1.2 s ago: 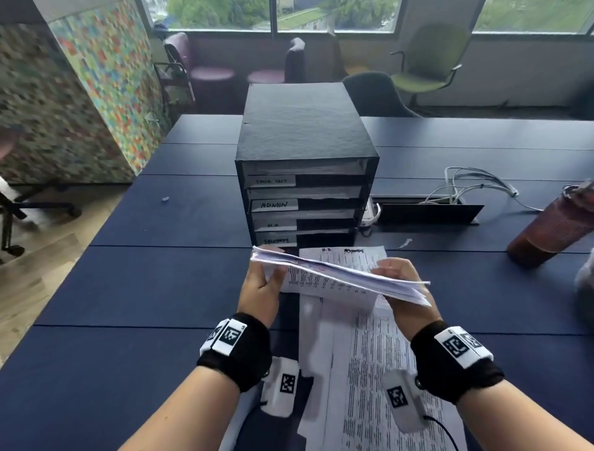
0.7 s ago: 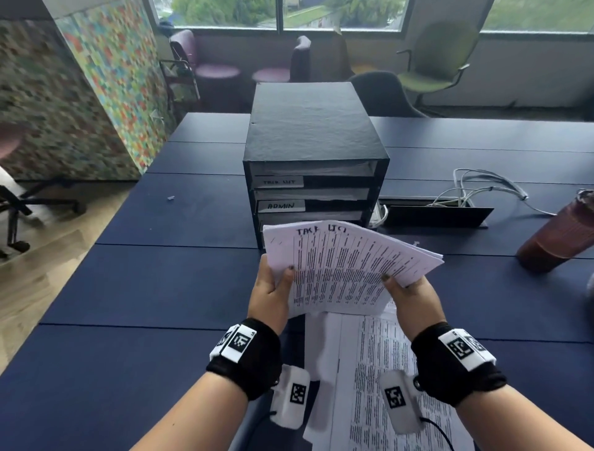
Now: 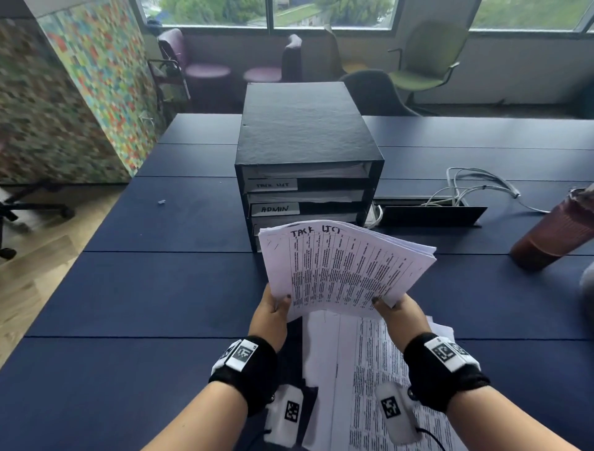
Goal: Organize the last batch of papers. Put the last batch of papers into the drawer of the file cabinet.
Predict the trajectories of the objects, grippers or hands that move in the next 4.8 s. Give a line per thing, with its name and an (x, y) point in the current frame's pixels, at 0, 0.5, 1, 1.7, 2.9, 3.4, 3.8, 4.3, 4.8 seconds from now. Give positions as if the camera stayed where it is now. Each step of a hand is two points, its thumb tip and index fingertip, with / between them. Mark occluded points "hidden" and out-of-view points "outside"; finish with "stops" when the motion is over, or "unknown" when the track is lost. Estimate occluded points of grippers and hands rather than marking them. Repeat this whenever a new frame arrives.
stack of printed papers headed Task List: (340, 268) (325, 252) (315, 208) (310, 172) stops
stack of printed papers headed H.R.: (376, 381) (376, 381) (376, 381) (376, 381) (405, 399) (426, 406) (423, 391) (388, 347) (351, 306)
left hand: (287, 294)/(292, 280) (271, 260)/(276, 257) (259, 245)/(264, 247) (278, 183)/(280, 175) (335, 327)/(335, 317) (359, 329)/(353, 321) (344, 333)/(350, 329) (330, 322)/(325, 318) (306, 296)/(293, 293)
right hand: (374, 296)/(372, 288) (368, 263)/(366, 254) (355, 210)/(359, 206) (358, 179)/(355, 167) (399, 348)/(394, 321) (410, 328)/(416, 332) (417, 314)/(413, 298) (380, 270)/(380, 266) (395, 296)/(404, 297)

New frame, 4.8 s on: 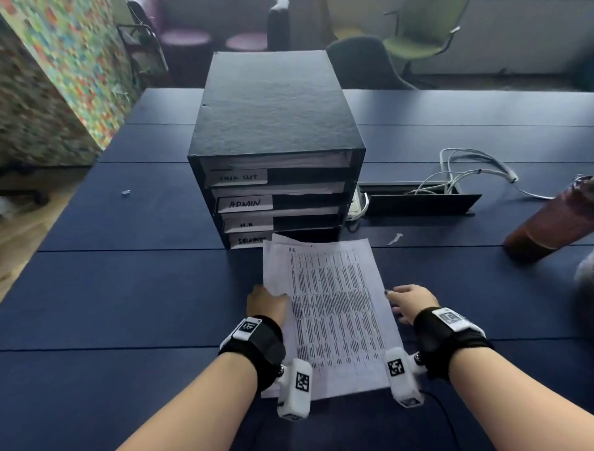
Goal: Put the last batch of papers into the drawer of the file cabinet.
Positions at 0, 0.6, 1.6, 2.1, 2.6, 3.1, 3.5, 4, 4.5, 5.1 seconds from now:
stack of printed papers headed H.R.: (329, 312) (334, 325) (312, 281) (304, 307) (303, 300) (293, 324) (312, 336) (310, 287) (289, 243) (287, 221)
left hand: (283, 297)/(270, 293) (279, 308)/(278, 303) (226, 299)/(218, 284) (231, 312)/(231, 281) (246, 306)/(240, 282) (225, 293)/(232, 272) (239, 296)/(235, 295) (246, 284)/(242, 267) (247, 273)/(254, 272) (246, 232)/(243, 230)
right hand: (380, 295)/(389, 295) (368, 318)/(383, 304) (399, 298)/(400, 285) (369, 308)/(380, 296) (364, 310)/(370, 299) (371, 281)/(368, 270) (378, 302)/(375, 309) (370, 284)/(365, 284) (340, 243)/(335, 245) (332, 232)/(327, 216)

